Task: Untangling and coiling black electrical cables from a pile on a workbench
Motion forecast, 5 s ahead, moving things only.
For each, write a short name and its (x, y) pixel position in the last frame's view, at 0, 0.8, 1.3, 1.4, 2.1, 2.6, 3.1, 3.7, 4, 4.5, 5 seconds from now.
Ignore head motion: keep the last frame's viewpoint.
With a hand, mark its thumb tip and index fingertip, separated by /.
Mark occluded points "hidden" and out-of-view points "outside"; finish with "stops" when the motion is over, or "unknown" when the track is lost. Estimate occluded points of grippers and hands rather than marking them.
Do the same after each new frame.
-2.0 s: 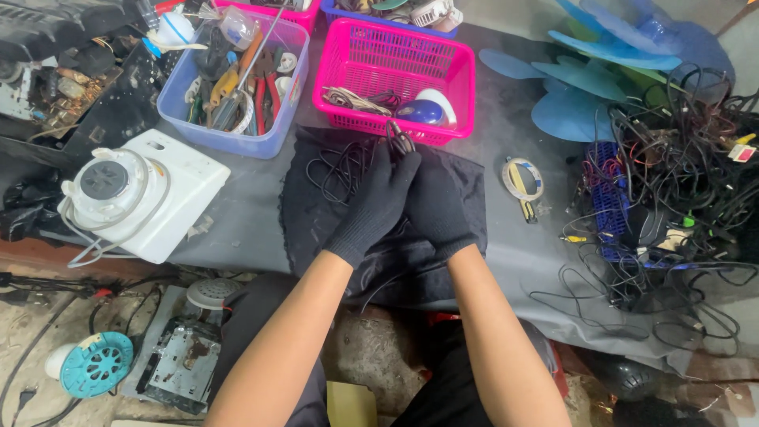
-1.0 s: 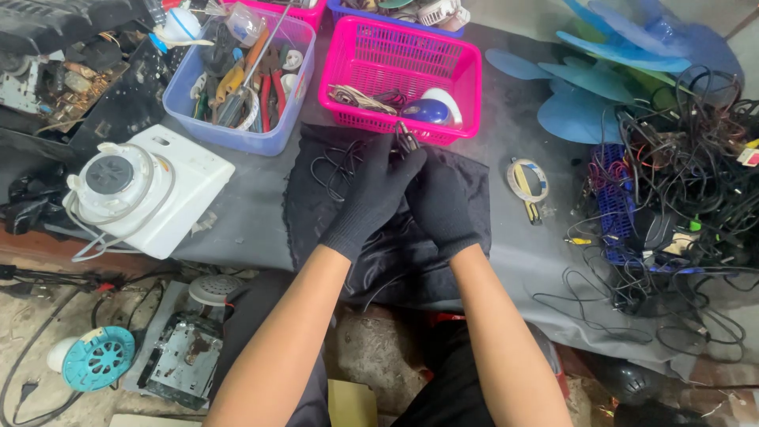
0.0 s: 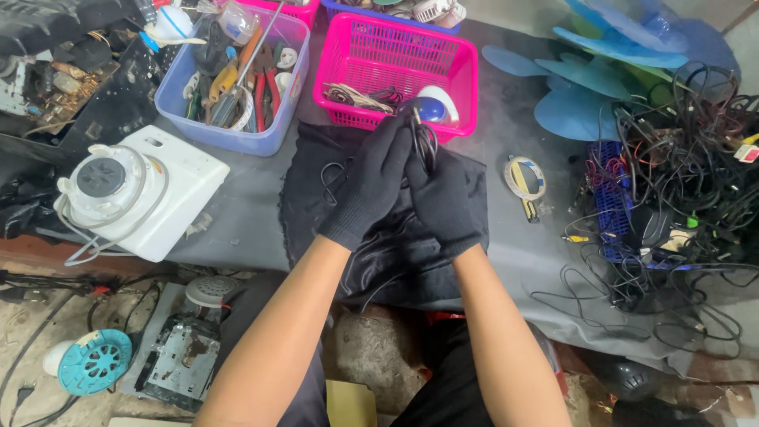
black audio cable with metal jack plugs: (423, 145) (395, 125) (380, 124) (380, 125) (380, 144) (381, 157) (409, 134) (426, 150) (424, 154) (422, 150) (422, 146)
left hand: (409, 135)/(416, 113) (411, 128)/(400, 121) (406, 121)/(401, 115) (409, 121)/(403, 113) (356, 85)/(355, 89) (375, 97)/(361, 85) (435, 134)/(419, 106) (455, 179)/(437, 140) (438, 166)/(435, 144) (445, 154)/(438, 147) (445, 157)/(439, 151)
right hand: (407, 150)/(413, 158) (393, 162)/(414, 131) (389, 173)/(404, 140) (388, 169)/(407, 140) (414, 172)/(414, 170) (424, 190)/(424, 183) (456, 160)/(448, 165) (450, 131)/(447, 147) (444, 134)/(454, 140) (443, 141)/(446, 149) (449, 134)/(444, 128)

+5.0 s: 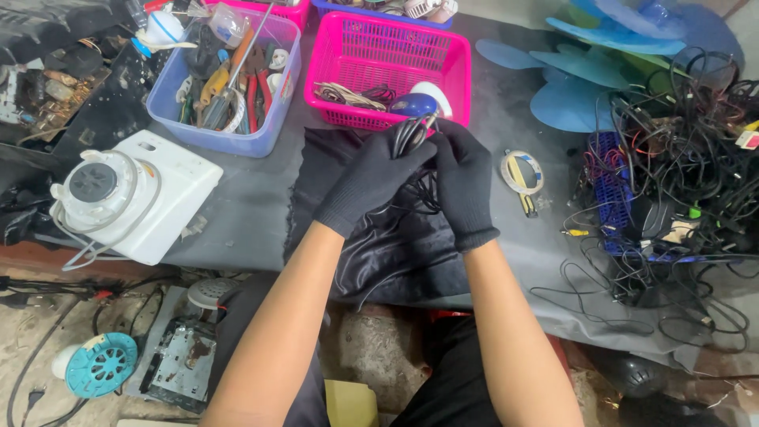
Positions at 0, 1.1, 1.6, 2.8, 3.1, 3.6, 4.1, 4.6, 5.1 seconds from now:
black audio cable with metal jack plugs: (410, 142) (381, 129) (384, 150) (360, 155) (350, 150) (343, 157) (378, 169) (395, 172) (372, 153)
left hand: (433, 153)/(428, 147) (409, 116)/(412, 110) (398, 100)/(398, 94) (318, 78)/(320, 99) (295, 73)/(298, 90) (297, 73)/(299, 105) (380, 100)/(366, 127) (360, 100)/(373, 126) (319, 86)/(336, 108)
right hand: (437, 129)/(432, 123) (399, 156)/(403, 138) (400, 146)/(399, 126) (424, 168)/(413, 153) (448, 160)/(441, 178) (489, 135)/(485, 120) (495, 124)/(497, 115) (444, 155)/(452, 116) (388, 180)/(387, 168)

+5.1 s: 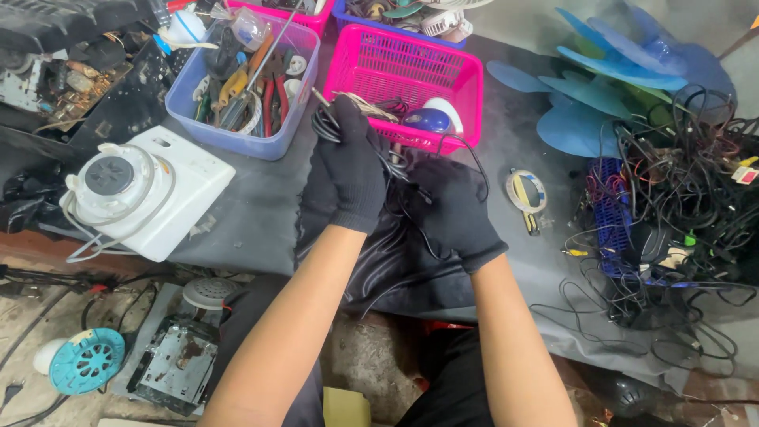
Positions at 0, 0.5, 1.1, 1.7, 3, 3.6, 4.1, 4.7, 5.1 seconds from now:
black audio cable with metal jack plugs: (389, 164) (394, 182) (419, 163) (433, 162) (407, 146) (404, 173) (401, 165) (396, 160) (362, 146)
left hand: (343, 96)/(358, 118) (364, 89)/(344, 90) (441, 150)/(423, 127) (453, 174)/(445, 156) (438, 161)/(423, 155) (434, 144)/(431, 139) (396, 107)/(404, 119) (377, 95)/(385, 102) (308, 76)/(321, 91)
right hand: (403, 191)/(402, 179) (406, 202)/(407, 187) (453, 166)/(460, 159) (457, 150)/(462, 146) (430, 164)/(431, 137) (419, 178)/(425, 136) (421, 160)/(417, 154) (418, 173)/(417, 181) (427, 178)/(436, 194)

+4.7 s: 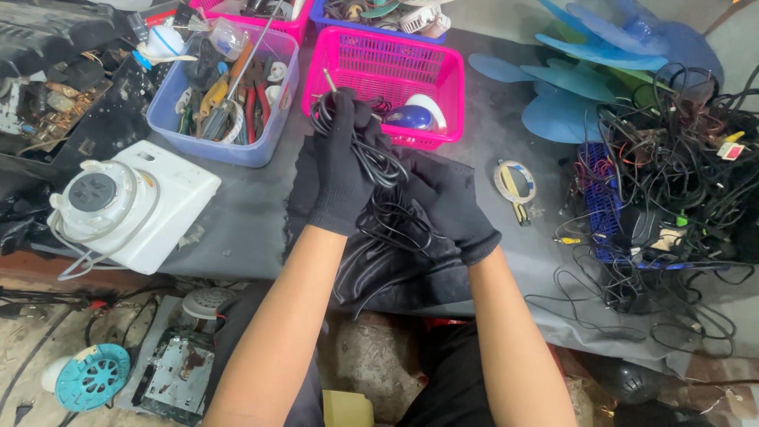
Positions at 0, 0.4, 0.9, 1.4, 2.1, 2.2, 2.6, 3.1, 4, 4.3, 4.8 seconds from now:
black audio cable with metal jack plugs: (372, 159) (337, 148) (342, 152) (332, 146) (367, 170) (363, 168) (367, 170) (394, 146) (405, 169) (395, 165) (406, 168)
left hand: (348, 96)/(357, 102) (278, 81)/(292, 95) (270, 84)/(295, 116) (258, 87)/(289, 113) (354, 91)/(349, 112) (338, 86)/(340, 115) (337, 90)/(328, 117) (425, 140)/(404, 128) (424, 190)/(418, 171) (403, 184)/(400, 168) (427, 188)/(428, 158)
right hand: (395, 171)/(395, 179) (405, 175)/(415, 191) (400, 171)/(404, 192) (409, 206)/(405, 195) (416, 191)/(410, 183) (422, 193)/(420, 185) (380, 204)/(389, 208) (415, 184)/(414, 174) (428, 156)/(453, 145) (424, 157)/(434, 153) (448, 137)/(444, 141)

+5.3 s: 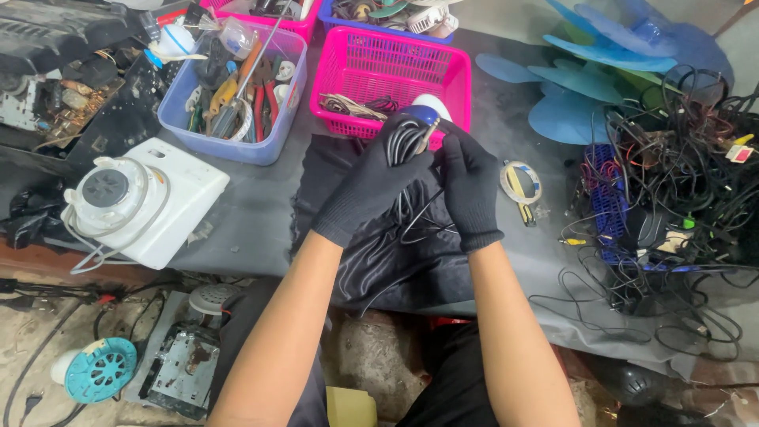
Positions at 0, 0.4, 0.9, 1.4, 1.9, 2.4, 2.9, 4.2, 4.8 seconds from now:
black audio cable with metal jack plugs: (404, 148) (408, 154) (397, 172) (396, 166) (356, 143) (365, 149) (400, 138) (422, 174) (414, 160)
left hand: (432, 159)/(424, 123) (438, 166)/(433, 125) (412, 137)/(414, 125) (397, 118)/(399, 116) (310, 88)/(317, 109) (340, 83)/(331, 85) (413, 147)/(397, 114) (439, 194)/(435, 168) (430, 170)/(430, 135)
right hand: (447, 132)/(431, 145) (434, 137)/(424, 142) (407, 150)/(399, 156) (409, 160)/(404, 165) (383, 177)/(390, 191) (393, 194)/(407, 196) (403, 185)/(416, 185) (437, 161)/(449, 151) (433, 149)/(429, 134)

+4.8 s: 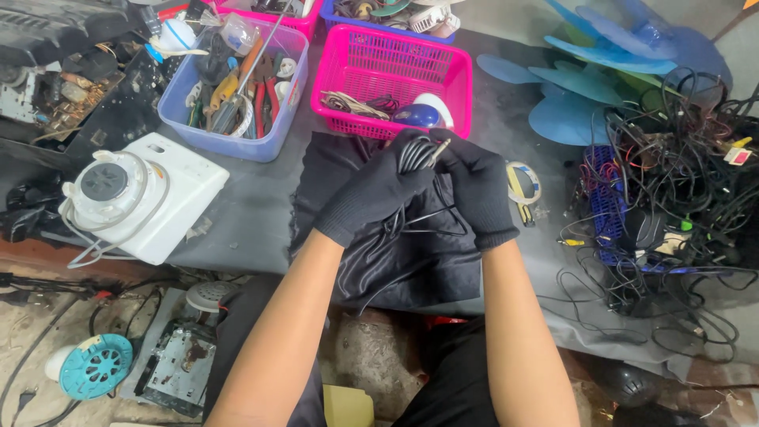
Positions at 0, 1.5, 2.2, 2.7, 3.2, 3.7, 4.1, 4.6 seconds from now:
black audio cable with metal jack plugs: (416, 158) (369, 142) (373, 155) (408, 145) (421, 169) (424, 172) (420, 161) (405, 161)
left hand: (432, 168)/(432, 133) (325, 80)/(342, 87) (340, 86)/(331, 87) (427, 158)/(411, 140) (447, 188)/(425, 149) (440, 193)/(440, 163) (449, 161)/(453, 130) (407, 123)/(405, 101)
right hand: (435, 147)/(431, 132) (395, 162)/(397, 175) (390, 224)/(403, 214) (426, 179)/(438, 175) (437, 161)/(450, 159) (446, 146)/(453, 153) (470, 140)/(467, 142) (424, 146)/(419, 163)

